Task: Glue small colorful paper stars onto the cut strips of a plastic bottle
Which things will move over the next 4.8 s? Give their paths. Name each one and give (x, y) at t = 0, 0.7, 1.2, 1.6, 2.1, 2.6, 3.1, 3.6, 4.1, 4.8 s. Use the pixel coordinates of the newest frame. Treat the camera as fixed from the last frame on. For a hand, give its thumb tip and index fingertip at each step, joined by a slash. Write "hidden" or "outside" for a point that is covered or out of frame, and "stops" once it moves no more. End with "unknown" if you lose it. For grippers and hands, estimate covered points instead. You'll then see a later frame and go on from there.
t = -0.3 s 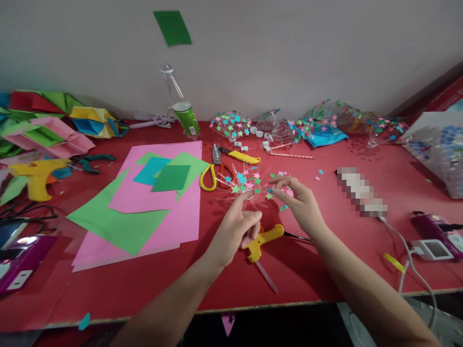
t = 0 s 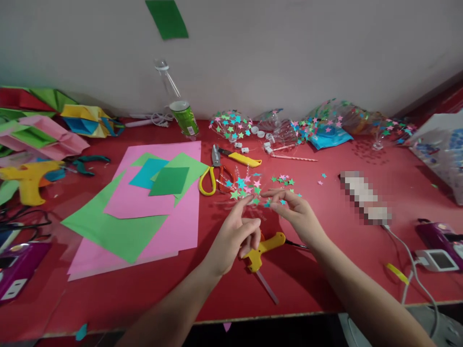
left hand: (261, 216)/(253, 195) (261, 214)/(260, 204) (260, 217)/(260, 211) (258, 217)/(257, 212) (256, 215)/(255, 213) (254, 214)/(255, 218) (256, 214)/(258, 216) (256, 215)/(260, 215) stops
right hand: (270, 204)/(273, 208) (270, 208)/(273, 212) (267, 214)/(268, 217) (266, 217)/(264, 217) (268, 214)/(266, 216) (267, 213)/(265, 217) (266, 213)/(266, 215) (267, 211)/(267, 214) (268, 212)/(266, 211) (266, 211)/(265, 209)

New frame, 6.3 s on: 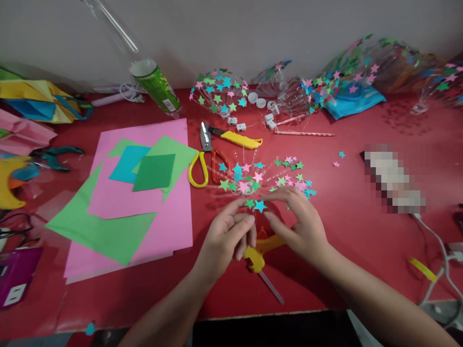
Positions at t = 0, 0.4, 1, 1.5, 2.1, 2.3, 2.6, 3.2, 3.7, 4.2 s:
left hand: (253, 214)/(256, 203) (251, 217)/(248, 192) (233, 211)/(227, 210) (190, 199)/(200, 215) (194, 182)/(200, 178) (190, 179)/(195, 177) (159, 180)/(157, 180) (163, 236)/(160, 230) (158, 243)/(162, 236) (162, 210)/(172, 208)
right hand: (268, 211)/(263, 203) (269, 212)/(266, 197) (289, 194)/(294, 199) (291, 188)/(298, 199) (262, 227)/(262, 217) (267, 210)/(264, 208) (273, 198)/(270, 199) (281, 230)/(265, 222) (253, 194)/(247, 195) (305, 187)/(289, 170)

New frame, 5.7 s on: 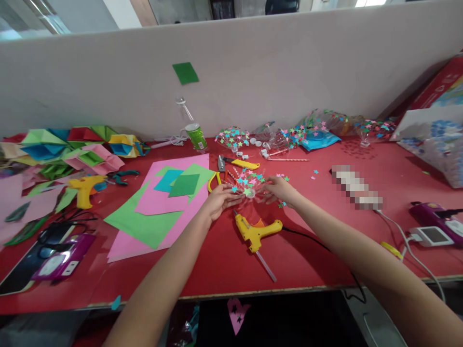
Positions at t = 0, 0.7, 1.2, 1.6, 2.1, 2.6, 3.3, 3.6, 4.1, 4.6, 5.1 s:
clear plastic bottle top cut into strips with paper stars: (249, 189) (248, 185) (249, 181) (258, 181) (265, 182) (271, 180) (273, 180) (266, 190) (259, 187) (254, 187) (250, 184)
left hand: (237, 198)/(231, 187) (233, 196)/(232, 187) (237, 191)/(236, 184) (244, 197)/(244, 187) (251, 194)/(253, 187) (253, 191)/(257, 185) (243, 182)/(245, 181) (271, 205)/(267, 185) (263, 198)/(258, 190) (265, 196)/(258, 186) (256, 193)/(249, 184)
right hand: (258, 189)/(259, 184) (258, 183)/(258, 182) (255, 181)/(259, 181) (263, 179)/(268, 179) (270, 178)/(270, 179) (273, 179)/(272, 181) (279, 175)/(280, 178) (272, 184)/(268, 183) (281, 164)/(275, 164) (261, 198)/(261, 192) (285, 176)/(282, 176)

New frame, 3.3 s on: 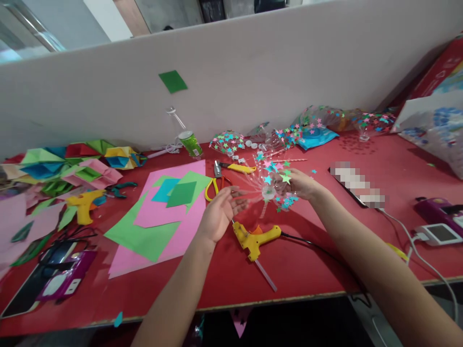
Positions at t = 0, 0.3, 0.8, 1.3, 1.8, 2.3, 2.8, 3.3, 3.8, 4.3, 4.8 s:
clear plastic bottle top cut into strips with paper stars: (268, 186) (261, 198) (254, 195) (249, 195) (244, 192) (234, 197) (240, 202) stops
left hand: (236, 192)/(239, 189) (267, 213)/(262, 191) (257, 207)/(253, 197) (260, 204)/(253, 193) (251, 202)/(243, 191) (240, 207)/(230, 200) (248, 213)/(237, 204) (247, 214)/(236, 204) (248, 214)/(236, 205) (247, 212)/(236, 204) (246, 211)/(235, 203)
right hand: (274, 180)/(276, 183) (267, 190)/(263, 189) (275, 169)/(270, 169) (257, 206)/(256, 199) (279, 182)/(277, 182) (264, 206)/(260, 196) (263, 209)/(261, 205) (265, 207)/(261, 203) (267, 207)/(261, 209) (265, 211)/(260, 208) (266, 219)/(261, 218)

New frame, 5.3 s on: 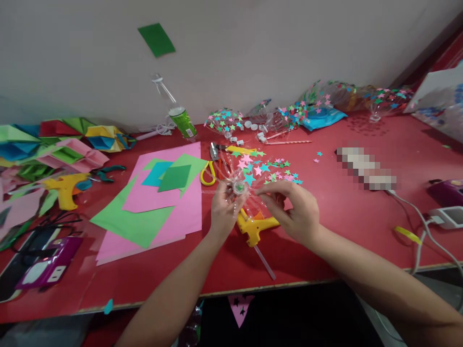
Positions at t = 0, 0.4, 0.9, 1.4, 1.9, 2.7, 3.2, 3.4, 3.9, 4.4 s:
clear plastic bottle top cut into strips with paper stars: (240, 183) (238, 182) (238, 182) (238, 183) (237, 182) (238, 182) (235, 181) (234, 181) (236, 181) (230, 179)
left hand: (249, 193)/(239, 187) (245, 192)/(234, 184) (245, 192)/(235, 185) (246, 191)/(235, 185) (246, 191)/(235, 184) (246, 192)/(233, 182) (246, 190)/(233, 183) (246, 189)/(233, 184) (248, 190)/(235, 184) (240, 188)/(226, 183)
right hand: (265, 196)/(260, 195) (263, 199)/(254, 198) (260, 200)/(252, 198) (260, 202)/(250, 201) (260, 203)/(253, 207) (280, 192)/(261, 195) (287, 184)/(271, 180) (278, 187)/(266, 185) (262, 186)/(260, 178) (328, 159)/(313, 168)

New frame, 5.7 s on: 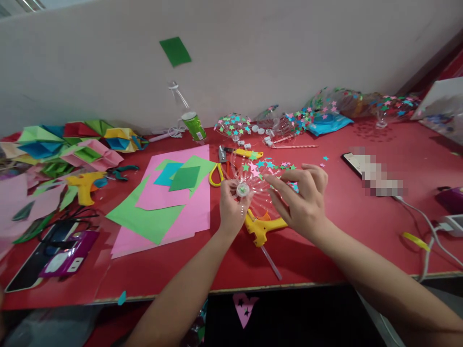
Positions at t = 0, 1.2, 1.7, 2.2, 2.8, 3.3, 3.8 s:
right hand: (272, 187)/(266, 180) (261, 200)/(261, 187) (257, 206)/(252, 194) (268, 200)/(264, 194) (261, 208)/(260, 210) (265, 207)/(256, 198) (269, 197)/(265, 187)

